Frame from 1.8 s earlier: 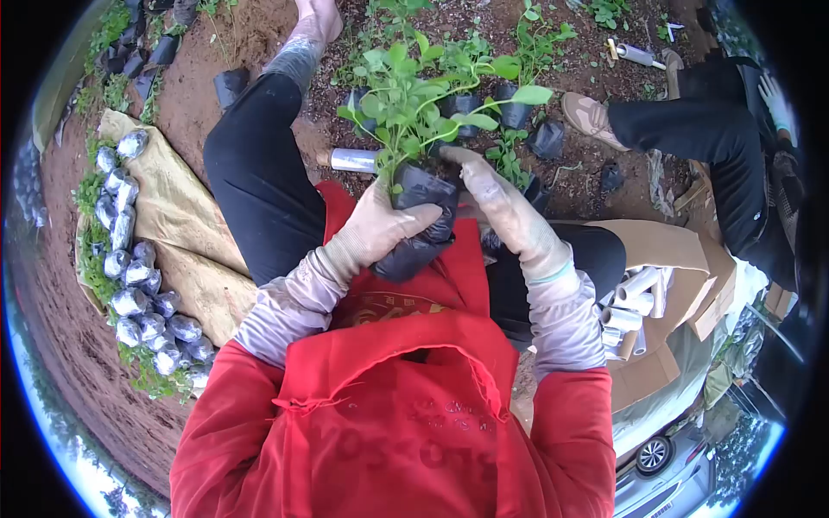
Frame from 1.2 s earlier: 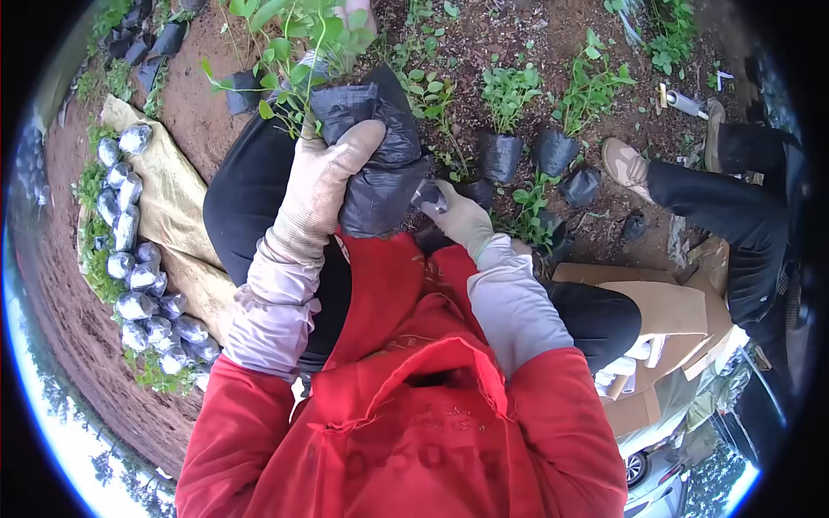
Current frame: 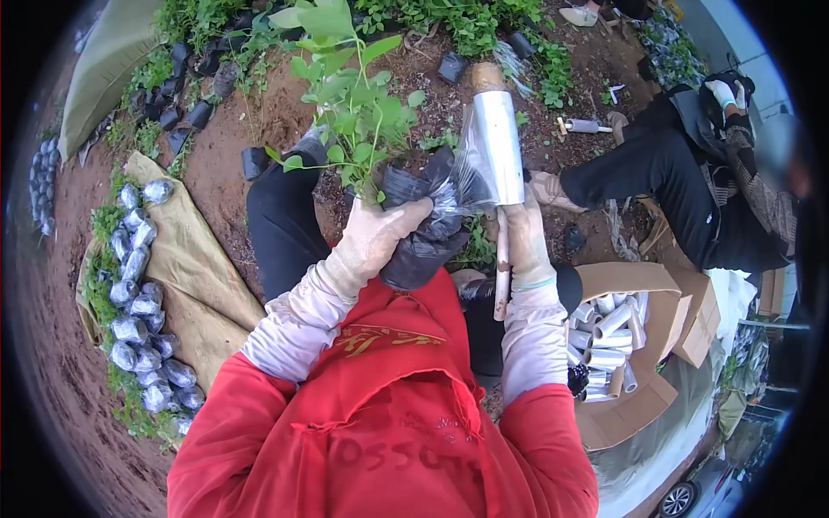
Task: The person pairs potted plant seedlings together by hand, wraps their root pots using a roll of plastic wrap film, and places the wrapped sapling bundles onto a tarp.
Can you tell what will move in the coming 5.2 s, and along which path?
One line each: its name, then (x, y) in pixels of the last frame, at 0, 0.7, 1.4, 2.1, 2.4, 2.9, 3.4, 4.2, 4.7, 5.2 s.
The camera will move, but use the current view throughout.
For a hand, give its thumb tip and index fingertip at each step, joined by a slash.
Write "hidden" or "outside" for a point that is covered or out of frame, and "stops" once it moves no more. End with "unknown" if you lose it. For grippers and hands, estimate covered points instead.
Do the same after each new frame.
pair of leafy seedlings in black pots: (417, 220) (425, 210) (418, 231) (439, 223) (427, 197) (454, 194) (418, 211) (453, 162) (447, 172) (416, 166)
plastic film roll on a stick handle: (497, 149) (485, 151) (527, 162) (499, 182) (479, 197) (535, 143) (514, 163) (450, 253) (540, 193) (394, 239)
left hand: (425, 207)/(412, 167) (427, 209)/(448, 168) (397, 212)/(422, 168) (430, 226)/(431, 144) (386, 144)/(415, 119) (391, 150)/(408, 143) (378, 137)/(399, 121) (396, 102)/(429, 98) (416, 102)/(457, 98) (421, 89)/(418, 89)
right hand: (499, 191)/(495, 195) (481, 220)/(479, 200) (519, 224)/(504, 198) (489, 237)/(452, 210) (465, 247)/(503, 187) (531, 192)/(527, 194) (494, 228)/(477, 201) (440, 275)/(465, 230) (517, 247)/(517, 207) (443, 261)/(441, 221)

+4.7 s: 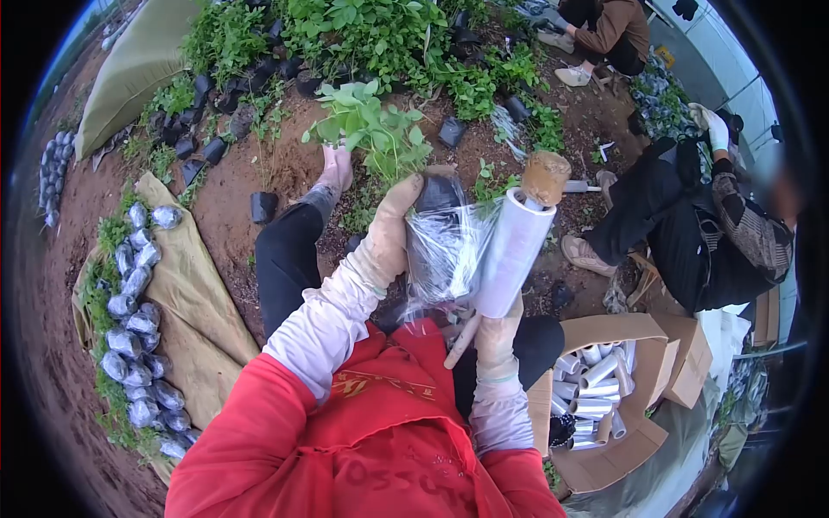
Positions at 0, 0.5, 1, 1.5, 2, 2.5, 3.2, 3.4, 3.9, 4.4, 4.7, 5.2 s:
pair of leafy seedlings in black pots: (438, 236) (413, 229) (419, 265) (444, 238) (435, 246) (412, 198) (421, 262) (384, 269) (266, 259) (132, 394) (114, 352) hidden
plastic film roll on a stick handle: (514, 254) (391, 289) (470, 217) (511, 227) (478, 219) (461, 239) (502, 229) (531, 244) (300, 225) (298, 243) (333, 236) (367, 262)
left hand: (416, 177)/(450, 173) (420, 165)/(418, 162) (413, 207)/(424, 190) (440, 216)/(437, 180) (416, 242)/(419, 191) (415, 203)/(408, 172) (436, 267)/(402, 235) (383, 276)/(375, 221) (261, 261)/(252, 241) (122, 388)/(126, 387) (108, 348)/(111, 353) (333, 271)/(345, 228)
right hand: (496, 300)/(500, 266) (432, 312)/(432, 278) (459, 266)/(446, 261) (492, 283)/(478, 249) (486, 271)/(449, 260) (440, 282)/(461, 241) (498, 236)/(488, 229) (521, 244)/(509, 237) (299, 281)/(312, 232) (311, 278)/(317, 260) (346, 269)/(345, 257) (366, 309)/(357, 303)

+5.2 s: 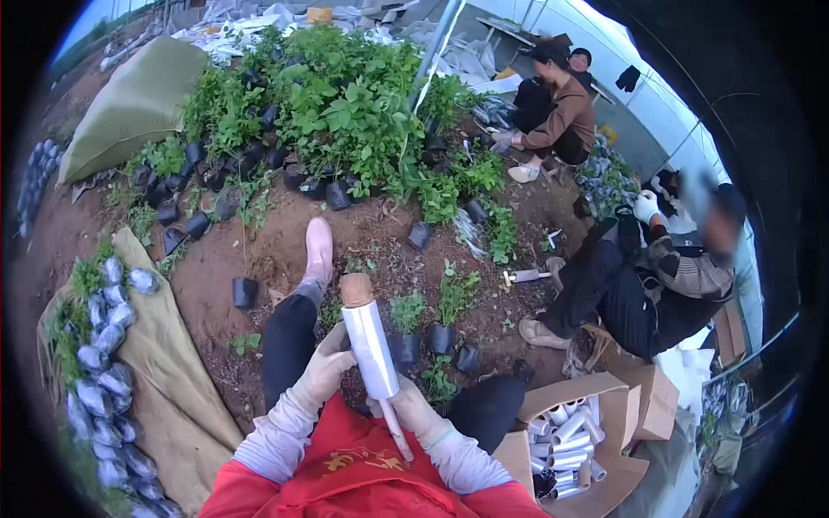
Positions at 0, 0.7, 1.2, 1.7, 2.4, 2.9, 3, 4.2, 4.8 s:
plastic film roll on a stick handle: (370, 350) (404, 330) (389, 347) (333, 368) (327, 395) stops
broad-leaved seedling in black pot: (407, 350) (407, 350) (407, 350) (406, 347) (363, 341) (344, 331) (343, 330) (406, 356) (455, 355)
thin-stemmed seedling in black pot: hidden hidden hidden hidden (400, 367) (389, 359) (391, 351) (364, 340) (357, 344)
bushy seedling in black pot: (340, 341) (340, 341) (340, 341) (340, 341) (340, 341) (340, 341) (342, 339) (388, 342) (388, 342)
left hand: (361, 355)/(364, 321) (381, 329)/(391, 325) (365, 329)/(367, 334) (372, 333)/(365, 328) (379, 331)/(374, 328) (360, 316)/(351, 315) (359, 314)/(351, 314) (371, 335)/(357, 330) (365, 337)/(355, 334)
right hand: (388, 384)/(370, 382) (427, 352)/(415, 352) (400, 351)/(398, 356) (396, 346)/(414, 333) (426, 370)/(425, 375) (389, 367)/(398, 359) (393, 361)/(403, 352) (402, 346)/(409, 340) (451, 346)/(459, 342)

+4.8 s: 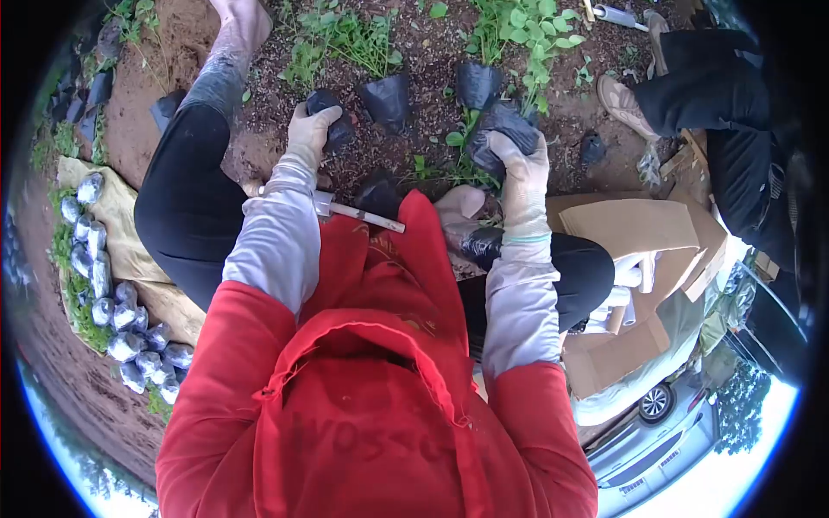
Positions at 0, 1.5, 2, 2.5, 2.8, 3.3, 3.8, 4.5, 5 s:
plastic film roll on a stick handle: (311, 202) (311, 202) (311, 202) (311, 202) (311, 202) (311, 202) (311, 202) (384, 143) (573, 38)
broad-leaved seedling in black pot: (501, 137) (472, 341) (486, 364) (470, 365) (434, 381) (420, 401) (284, 103) (266, 16) (231, 114)
small seedling in black pot: (380, 197) (385, 292) (403, 329) (390, 348) (381, 367) (395, 382) (271, 139) (295, 110) (288, 182)
thin-stemmed seedling in black pot: (329, 118) (319, 141) (319, 141) (319, 141) (319, 141) (319, 141) (319, 141) hidden hidden
left hand: (336, 108)/(325, 102) (368, 315)/(392, 273) (439, 413)/(429, 320) (387, 419)/(373, 311) (387, 421)/(384, 336) (435, 434)/(443, 387) (241, 103)/(261, 73) (270, 44)/(266, 26) (225, 151)/(212, 82)
right hand: (496, 137)/(512, 125) (454, 356)/(469, 303) (450, 379)/(497, 354) (456, 420)/(492, 357) (405, 392)/(425, 361) (426, 411)/(427, 367) (410, 168)/(415, 152) (327, 210)/(330, 196) (525, 121)/(554, 94)

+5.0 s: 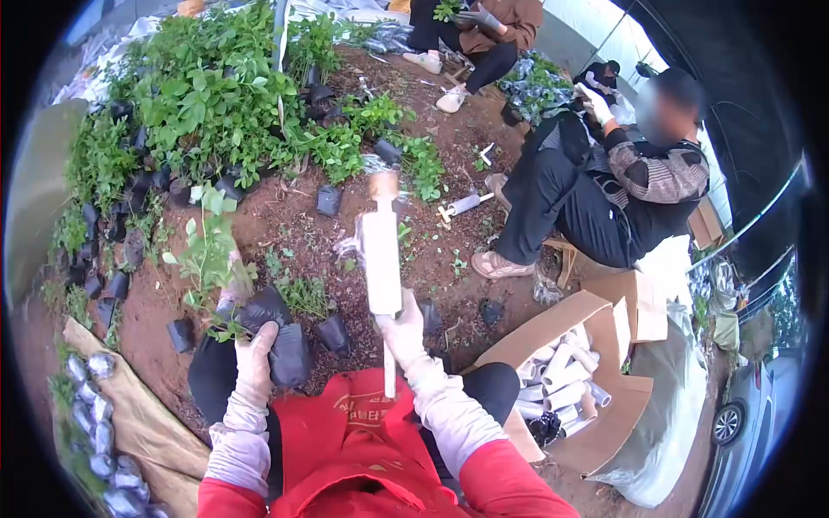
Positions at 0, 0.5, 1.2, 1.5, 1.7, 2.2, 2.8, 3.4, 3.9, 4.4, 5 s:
plastic film roll on a stick handle: (381, 263) (340, 365) (356, 310) (323, 482) (384, 374) (363, 417) (392, 348) (412, 364) (335, 388) (320, 434) (382, 365)
broad-leaved seedling in black pot: (268, 317) (279, 317) (343, 377) (286, 335) (304, 393) (326, 367) (358, 426) (356, 407) (323, 394) (311, 375) (340, 419)
small seedling in black pot: (288, 356) (306, 376) (361, 430) (289, 388) (309, 432) (325, 410) (360, 460) (359, 431) (327, 411) (314, 395) (336, 431)
left hand: (271, 325)/(260, 304) (290, 341)/(265, 301) (341, 399)/(323, 354) (285, 352)/(280, 324) (298, 393)/(302, 358) (315, 378)/(316, 350) (353, 429)/(361, 402) (299, 438)/(305, 372) (301, 379)/(291, 350) (286, 376)/(274, 329) (307, 404)/(314, 346)
right hand: (375, 306)/(386, 290) (374, 370)/(397, 321) (396, 326)/(390, 309) (383, 452)/(359, 430) (414, 376)/(418, 325) (379, 415)/(378, 396) (391, 386)/(368, 375) (401, 395)/(376, 353) (377, 391)/(384, 363) (377, 421)/(368, 397) (383, 393)/(359, 385)

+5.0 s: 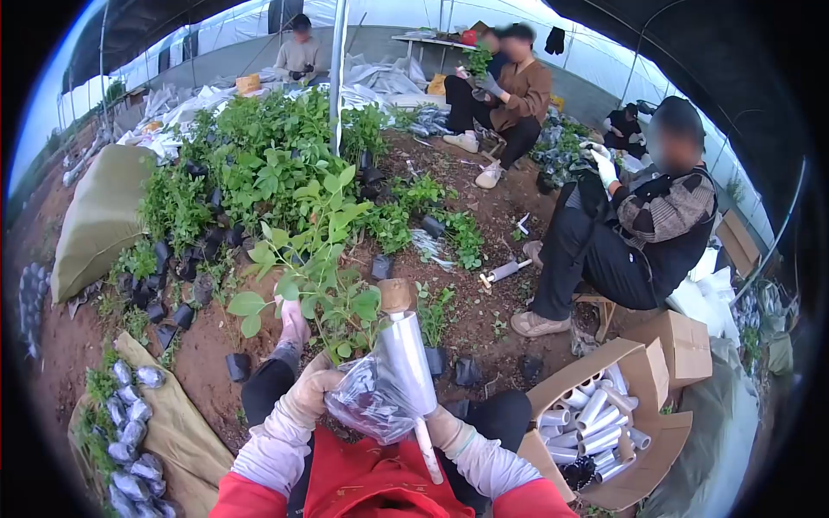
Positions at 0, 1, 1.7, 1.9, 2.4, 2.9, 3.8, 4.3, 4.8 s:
plastic film roll on a stick handle: (408, 363) (446, 361) (420, 323) (371, 402) (424, 359) (394, 378) (478, 337) (300, 358) (253, 377)
broad-leaved seedling in black pot: (370, 399) (380, 391) (402, 362) (389, 344) (374, 390) (358, 384) (369, 413) (262, 392) (122, 454)
small seedling in black pot: (365, 408) (377, 405) (402, 374) (386, 355) (370, 403) (356, 397) (365, 423) (269, 404) (128, 459)
left hand: (347, 381)/(359, 343) (349, 361)/(376, 333) (369, 330)/(379, 325) (365, 317)/(372, 302) (352, 351)/(374, 328) (351, 392)/(350, 346) (376, 427)/(356, 385) (277, 409)/(232, 376) (122, 454)/(109, 450)
right hand: (410, 395)/(392, 394) (437, 392)/(412, 377) (428, 370)/(423, 373) (398, 420)/(408, 399) (432, 398)/(408, 382) (399, 419)/(407, 378) (459, 348)/(457, 346) (297, 399)/(301, 372) (261, 410)/(270, 393)

